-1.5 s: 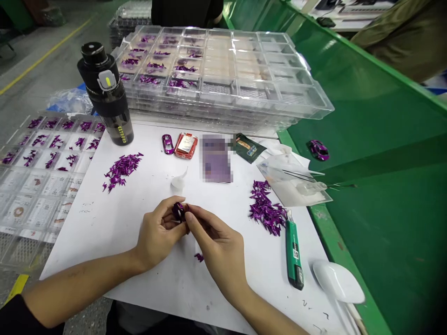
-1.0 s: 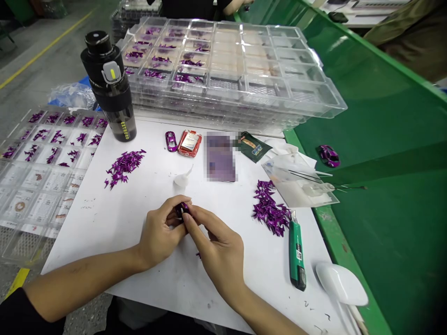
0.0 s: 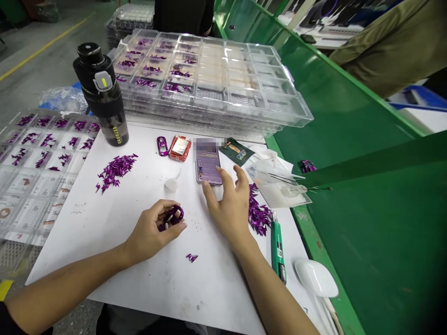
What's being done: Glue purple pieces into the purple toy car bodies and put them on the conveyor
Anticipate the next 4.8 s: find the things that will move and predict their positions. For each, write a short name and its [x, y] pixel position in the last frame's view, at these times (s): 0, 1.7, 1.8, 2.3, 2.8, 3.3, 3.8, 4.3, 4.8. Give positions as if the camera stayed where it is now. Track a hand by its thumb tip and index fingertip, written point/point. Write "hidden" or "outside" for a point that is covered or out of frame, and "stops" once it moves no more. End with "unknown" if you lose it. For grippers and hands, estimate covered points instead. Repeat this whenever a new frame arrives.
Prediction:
purple toy car body: [172, 217] outside outside [215, 334] outside [200, 293] [192, 255] [186, 224] [182, 220]
thin metal needle: [318, 188] [318, 188] [318, 188] [318, 188] [318, 188] [318, 188] [318, 188] [309, 185] [207, 217]
left hand: [185, 225]/[181, 209] outside outside outside outside outside unknown

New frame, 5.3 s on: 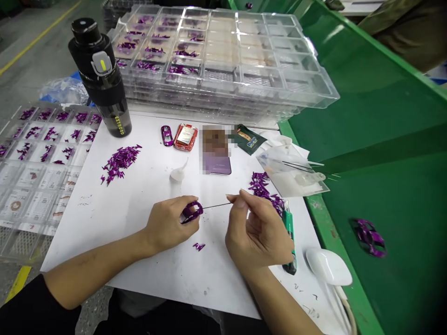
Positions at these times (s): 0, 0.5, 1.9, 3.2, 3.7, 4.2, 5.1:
purple toy car body: [191, 212] [191, 214] [196, 221] [212, 238] [295, 263] outside outside
purple toy car body: [368, 237] [368, 237] [368, 237] [368, 237] [368, 237] [368, 237] [182, 213]
thin metal needle: [218, 206] [215, 204] [339, 175] stops
left hand: [193, 215]/[199, 202] [199, 219]/[198, 209] [197, 217]/[200, 203] [211, 233]/[205, 210] [220, 276]/[225, 223] [205, 225]/[210, 226] [194, 202]/[188, 196]
right hand: [234, 202]/[242, 192] [226, 203]/[230, 192] [401, 170]/[390, 164] [205, 242]/[205, 223] [278, 271]/[278, 245] outside [197, 188]/[196, 191]

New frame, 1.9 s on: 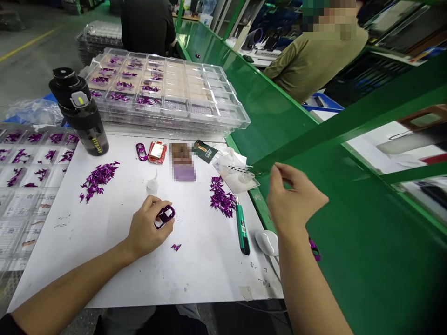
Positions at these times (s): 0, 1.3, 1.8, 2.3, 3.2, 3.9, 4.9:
purple toy car body: [164, 217] [172, 224] [231, 236] [402, 245] [402, 245] hidden hidden
purple toy car body: [314, 249] [314, 249] [314, 249] [314, 249] [151, 225] [153, 202] [153, 203]
white glue bottle: [152, 186] [152, 186] [152, 186] [152, 186] [152, 186] hidden [204, 241]
left hand: [170, 219]/[173, 207] [179, 228]/[175, 211] [190, 263]/[191, 219] [177, 224]/[181, 225] [166, 205]/[162, 202] [175, 217]/[170, 195] [174, 217]/[170, 196]
right hand: [280, 168]/[279, 165] [177, 238]/[176, 222] [230, 250]/[229, 230] [354, 268]/[365, 287] [167, 193]/[167, 196] unknown

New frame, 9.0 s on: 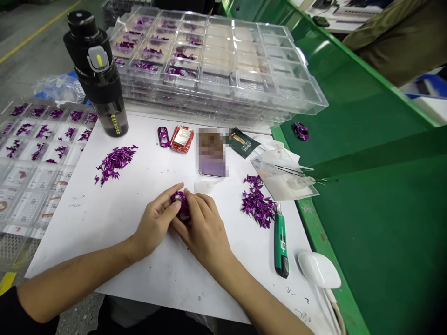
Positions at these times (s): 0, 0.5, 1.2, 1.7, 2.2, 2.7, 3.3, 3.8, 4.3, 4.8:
purple toy car body: [181, 206] [180, 208] [180, 206] [181, 205] [181, 204] [192, 235] [194, 256] [194, 254] [176, 202] [178, 200]
white glue bottle: [203, 188] [230, 189] [236, 263] [238, 260] [226, 213] [218, 185] stops
small purple plastic piece: hidden hidden hidden hidden hidden hidden hidden [121, 168] [194, 195] [191, 195]
left hand: [181, 200]/[182, 185] [191, 206]/[188, 187] [200, 219]/[190, 189] [200, 217]/[191, 190] [193, 212]/[190, 189] [202, 246]/[210, 233] [201, 263]/[208, 263] [202, 264]/[209, 262] [186, 200]/[181, 184] [188, 196]/[181, 182]
right hand: [175, 212]/[182, 199] [235, 187]/[226, 182] [213, 241]/[230, 271] [214, 239]/[230, 267] unknown

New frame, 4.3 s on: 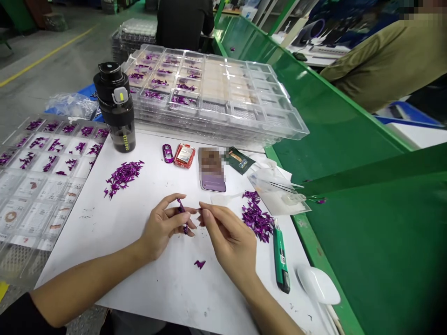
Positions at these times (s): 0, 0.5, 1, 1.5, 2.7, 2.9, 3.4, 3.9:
purple toy car body: [183, 216] [184, 214] [186, 217] [186, 219] [186, 221] [187, 222] [189, 227] [192, 229]
thin metal needle: [314, 197] [314, 197] [314, 197] [314, 197] [314, 197] [314, 197] [305, 199] [246, 221]
small purple plastic piece: [200, 210] [197, 210] [202, 212] [192, 215] hidden hidden hidden hidden
left hand: [192, 215]/[187, 199] [194, 211]/[186, 197] [198, 222]/[191, 202] [194, 224]/[194, 207] [195, 229]/[189, 198] [195, 230]/[193, 215] [187, 233]/[193, 225] [187, 234]/[194, 229]
right hand: [206, 214]/[201, 206] [208, 222]/[198, 206] [205, 219]/[201, 209] [193, 223]/[191, 213] [217, 224]/[210, 210] unknown

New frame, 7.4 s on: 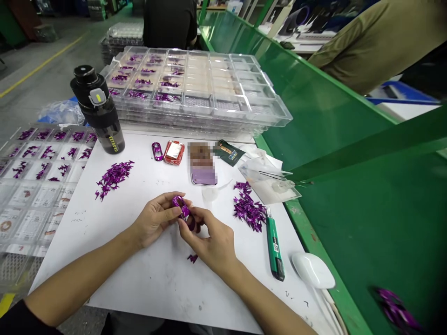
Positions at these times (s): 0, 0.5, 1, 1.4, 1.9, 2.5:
purple toy car body: [183, 210] [315, 249] outside hidden hidden hidden
purple toy car body: [398, 312] outside outside [231, 267] [176, 230] [174, 213]
white glue bottle: [210, 194] [210, 194] [210, 194] [210, 194] [208, 193] [228, 261]
left hand: [182, 207]/[184, 196] [179, 206]/[188, 207] [182, 209]/[188, 209] [198, 238]/[200, 221] [190, 222]/[186, 199] [195, 229]/[185, 195]
right hand: [182, 219]/[187, 211] [307, 255]/[312, 246] outside [227, 271]/[225, 259] [209, 190]/[211, 182] [205, 238]/[219, 267]

